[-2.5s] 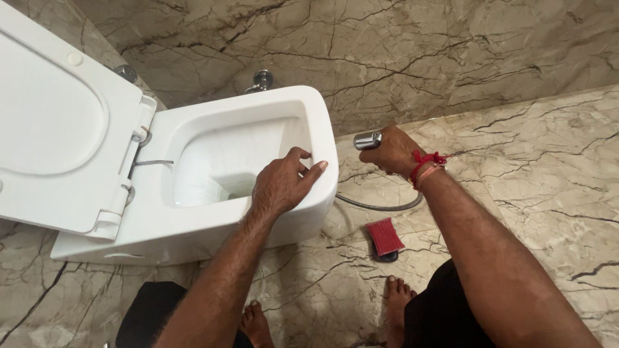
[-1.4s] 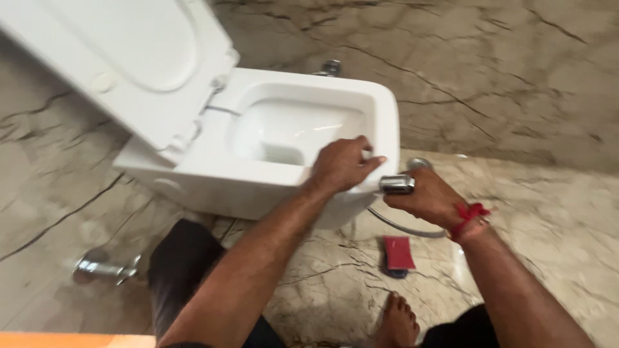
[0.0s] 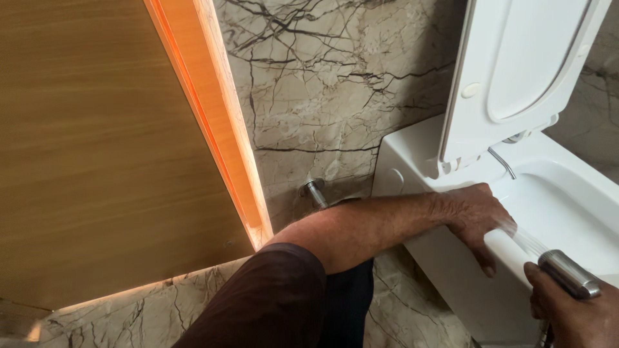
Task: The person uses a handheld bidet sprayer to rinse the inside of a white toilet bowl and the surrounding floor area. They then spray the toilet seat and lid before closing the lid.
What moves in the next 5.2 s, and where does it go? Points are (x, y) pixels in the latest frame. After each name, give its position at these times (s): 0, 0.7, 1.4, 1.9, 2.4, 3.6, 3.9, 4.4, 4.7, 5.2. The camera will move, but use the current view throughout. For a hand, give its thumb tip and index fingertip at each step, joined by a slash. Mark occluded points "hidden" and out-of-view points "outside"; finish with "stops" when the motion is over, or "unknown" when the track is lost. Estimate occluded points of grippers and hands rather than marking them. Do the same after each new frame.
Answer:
chrome handheld bidet sprayer: (569, 274) (581, 291) outside outside outside outside outside outside outside outside
left hand: (487, 279)/(509, 245) (465, 275)/(511, 223) (514, 271)/(509, 227) (530, 255)/(515, 218) (524, 259)/(515, 217) (525, 256)/(509, 223) stops
right hand: (530, 273)/(538, 274) (542, 281)/(539, 297) (579, 284)/(581, 298) (616, 309)/outside outside outside outside outside outside outside

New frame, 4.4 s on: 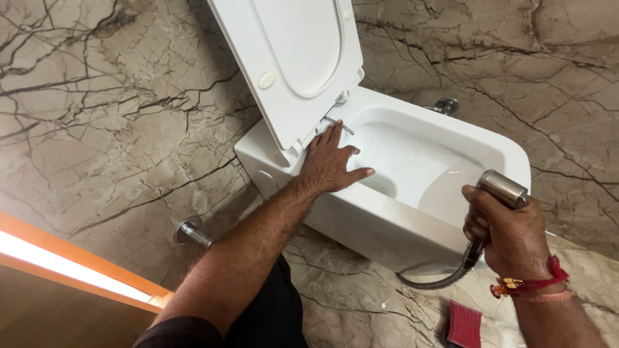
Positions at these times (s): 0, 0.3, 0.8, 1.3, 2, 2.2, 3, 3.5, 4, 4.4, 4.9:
chrome handheld bidet sprayer: (504, 189) (486, 192) (497, 191) (543, 197) (566, 220) (553, 225) (521, 213) (578, 209) (553, 221) (555, 226) (514, 226)
left hand: (371, 172)/(353, 152) (370, 173)/(353, 151) (372, 173)/(354, 151) (371, 173)/(355, 154) (401, 202)/(357, 206) (407, 207)/(360, 209) (412, 207)/(364, 212) (410, 206)/(366, 211) (394, 167)/(383, 163) (386, 155)/(374, 151) (385, 160)/(377, 155)
right hand: (467, 193)/(474, 198) (454, 200)/(458, 202) (461, 196)/(470, 202) (506, 203)/(510, 205) (539, 231)/(548, 244) (528, 238)/(535, 249) (494, 225)/(502, 238) (550, 220)/(554, 221) (534, 237)/(551, 249) (535, 237)/(546, 249) (495, 234)/(498, 237)

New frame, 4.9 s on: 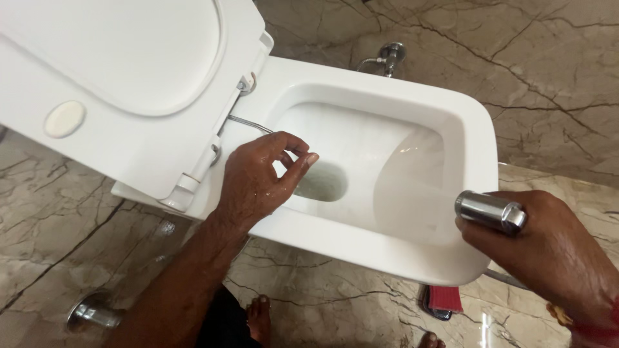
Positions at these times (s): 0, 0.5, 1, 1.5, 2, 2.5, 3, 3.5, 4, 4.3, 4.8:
chrome handheld bidet sprayer: (490, 212) (467, 226) (496, 200) (518, 188) (490, 190) (520, 202) (532, 197) (536, 200) (522, 196) (532, 198) (556, 199)
white toilet seat: (126, 63) (126, 63) (126, 63) (126, 63) (126, 63) (126, 63) outside outside outside outside outside
left hand: (313, 159)/(301, 153) (310, 159)/(301, 154) (312, 158)/(300, 153) (321, 169)/(306, 160) (324, 169)/(304, 174) (320, 176)/(307, 163) unknown
right hand: (467, 228)/(472, 226) (448, 248)/(452, 248) (471, 217)/(469, 209) (490, 209)/(497, 204) (468, 211)/(476, 205) (489, 221)/(494, 223) (495, 210)/(499, 216) (495, 209)/(500, 224) (484, 208)/(487, 224) (492, 208)/(498, 225) (515, 209)/(511, 216)

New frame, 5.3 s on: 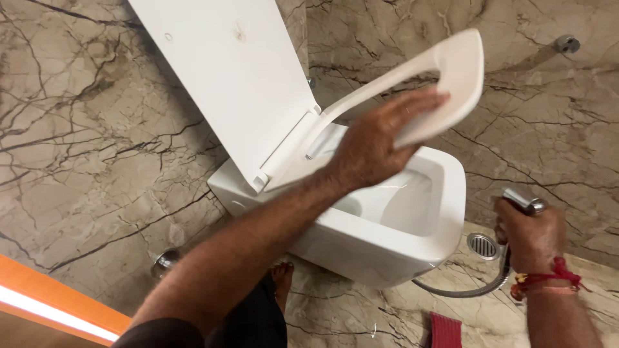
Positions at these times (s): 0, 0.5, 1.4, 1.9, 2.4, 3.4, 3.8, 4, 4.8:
chrome handheld bidet sprayer: (523, 201) (565, 207) (544, 208) (506, 206) (537, 209) (514, 239) (470, 237) (449, 234) (377, 209)
white toilet seat: (382, 114) (379, 157) (368, 184) stops
left hand: (424, 138)/(443, 98) (448, 229)/(456, 184) (439, 264)/(436, 234) (439, 253)/(436, 225) (456, 239)/(435, 193) (462, 231)/(459, 205) (448, 257)/(447, 220) (425, 259)/(429, 219) (329, 208)/(316, 184)
right hand: (496, 204)/(499, 206) (528, 207)/(535, 213) (512, 210)/(517, 214) (479, 211)/(481, 215) (508, 209)/(511, 218) (489, 249)/(502, 263) (454, 249)/(465, 262) (435, 247)/(446, 259) (359, 219)/(366, 231)

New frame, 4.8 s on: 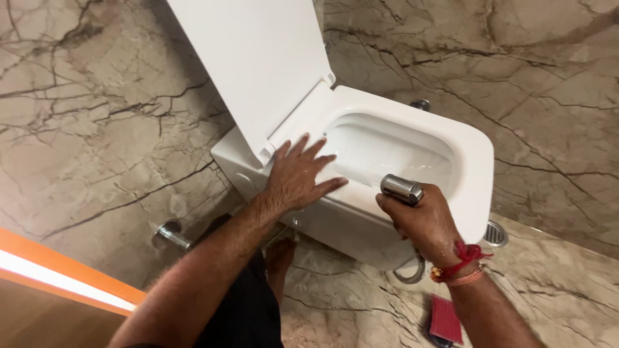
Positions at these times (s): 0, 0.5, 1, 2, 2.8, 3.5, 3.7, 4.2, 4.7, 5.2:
chrome handheld bidet sprayer: (401, 189) (399, 167) (448, 166) (583, 198) (592, 202) (569, 219) (555, 224) (512, 232) (467, 226) (418, 206)
left hand: (344, 183)/(330, 157) (342, 176)/(321, 143) (358, 142)/(337, 107) (412, 120)/(389, 95) (500, 164)/(499, 140) (505, 254)/(502, 214) (498, 255)/(499, 211) (448, 266)/(480, 214) (416, 237)/(428, 200) (363, 205)/(354, 169)
right hand: (380, 199)/(386, 212) (373, 170)/(375, 182) (418, 167)/(423, 181) (541, 192)/(541, 202) (556, 193)/(553, 202) (535, 216)/(535, 225) (522, 224)/(523, 231) (485, 239)/(495, 255) (446, 238)/(454, 247) (402, 222)/(413, 230)

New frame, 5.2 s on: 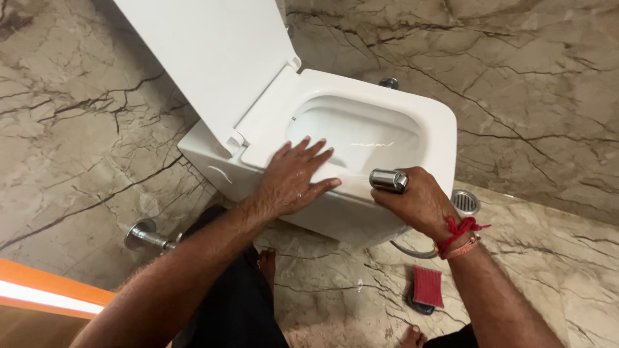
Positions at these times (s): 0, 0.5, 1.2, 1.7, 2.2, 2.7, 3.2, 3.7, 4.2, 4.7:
chrome handheld bidet sprayer: (389, 180) (363, 162) (416, 142) (418, 138) (386, 135) (371, 123) (334, 123) (329, 149) (355, 149) (338, 163)
left hand: (337, 185)/(327, 151) (306, 162)/(286, 137) (305, 164)/(289, 142) (320, 154)/(304, 149) (328, 148)/(294, 158) (326, 135)/(294, 150) (314, 150)/(297, 148) (316, 147)/(302, 149) (317, 152)/(303, 151) (247, 105)/(241, 86)
right hand: (374, 196)/(386, 203) (343, 171)/(350, 180) (387, 149)/(391, 152) (389, 144)/(397, 148) (360, 144)/(366, 151) (346, 129)/(353, 137) (306, 133)/(311, 140) (304, 153)/(310, 169) (328, 150)/(332, 168) (308, 155)/(315, 175)

